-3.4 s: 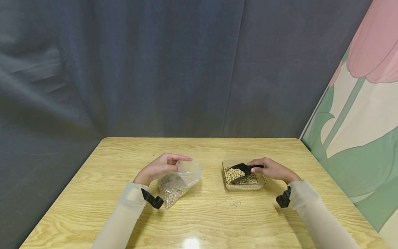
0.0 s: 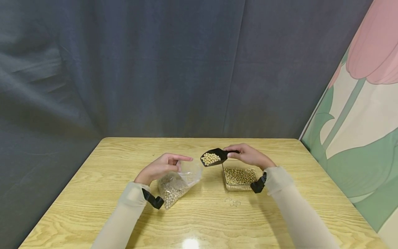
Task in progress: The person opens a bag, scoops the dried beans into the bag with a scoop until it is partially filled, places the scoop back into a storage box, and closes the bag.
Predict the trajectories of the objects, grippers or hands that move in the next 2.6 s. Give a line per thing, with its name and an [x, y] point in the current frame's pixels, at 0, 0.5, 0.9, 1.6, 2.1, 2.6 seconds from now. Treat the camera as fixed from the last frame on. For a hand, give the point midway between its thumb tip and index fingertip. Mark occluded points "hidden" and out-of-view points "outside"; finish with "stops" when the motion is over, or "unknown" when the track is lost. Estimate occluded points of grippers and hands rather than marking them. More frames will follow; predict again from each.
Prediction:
black plastic scoop: [216, 156] [208, 159] stops
right hand: [230, 153] [222, 154] [221, 154] [219, 154] stops

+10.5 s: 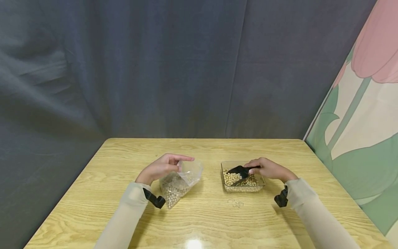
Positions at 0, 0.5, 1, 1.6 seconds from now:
black plastic scoop: [238, 174] [240, 173] [240, 172] [240, 163]
right hand: [251, 169] [252, 168] [253, 167] [253, 160]

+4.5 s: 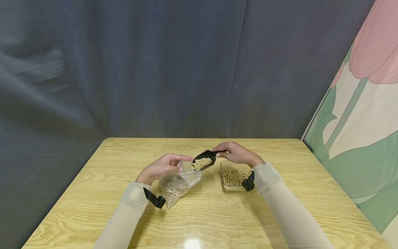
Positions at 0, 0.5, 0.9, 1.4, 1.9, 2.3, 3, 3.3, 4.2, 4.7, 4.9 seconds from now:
black plastic scoop: [206, 159] [206, 159] [205, 159] [204, 158] [204, 159] [204, 159] [208, 158] [213, 158] [237, 164] [240, 169] [239, 170]
left hand: [193, 165] [192, 165] [192, 165] [192, 165] [192, 165] [193, 165] [193, 164] [193, 164] [190, 159] stops
right hand: [218, 153] [218, 153] [217, 152] [217, 152] [215, 152] [215, 153] [220, 154] [227, 154] [250, 161] [254, 166] [253, 168]

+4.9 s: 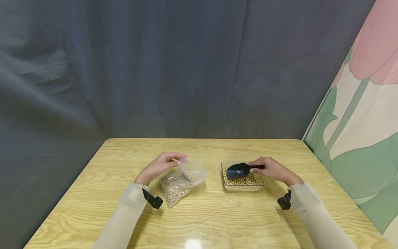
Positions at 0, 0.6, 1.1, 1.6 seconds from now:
right hand: [254, 168] [250, 164] [238, 152] [214, 162]

